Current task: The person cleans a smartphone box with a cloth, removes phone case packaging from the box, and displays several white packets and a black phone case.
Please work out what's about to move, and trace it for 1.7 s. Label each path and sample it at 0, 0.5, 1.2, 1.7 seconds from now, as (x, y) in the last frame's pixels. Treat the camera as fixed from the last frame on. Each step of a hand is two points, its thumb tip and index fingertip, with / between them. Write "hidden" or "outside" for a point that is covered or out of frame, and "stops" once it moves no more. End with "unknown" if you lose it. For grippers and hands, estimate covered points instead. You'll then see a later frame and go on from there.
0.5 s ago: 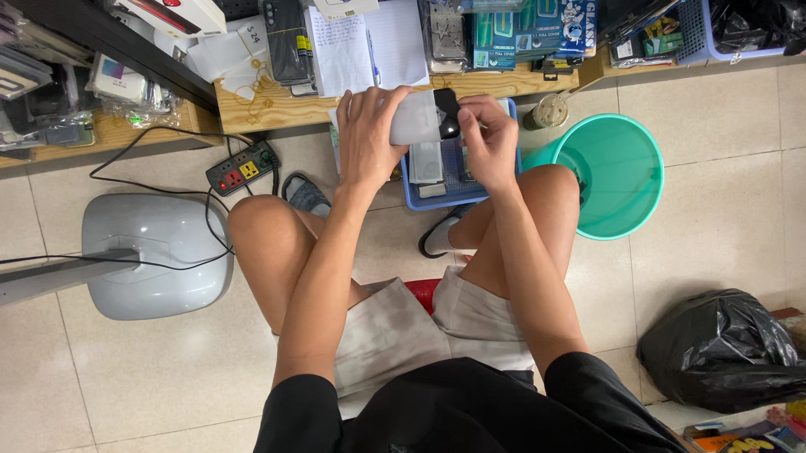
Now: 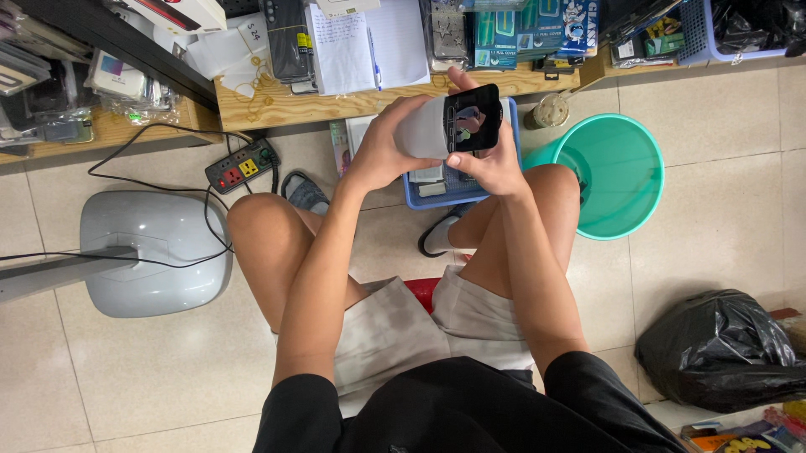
black glass screen protector: (469, 121) (541, 84) (426, 124) (410, 117)
white translucent sleeve: (421, 131) (420, 126) (397, 82) (375, 73)
left hand: (445, 160)/(432, 100) (438, 152)/(415, 98) (401, 96)/(409, 94) (381, 86)/(383, 107)
right hand: (453, 158)/(460, 78) (572, 104)/(549, 48) (454, 111)/(406, 123) (435, 119)/(390, 125)

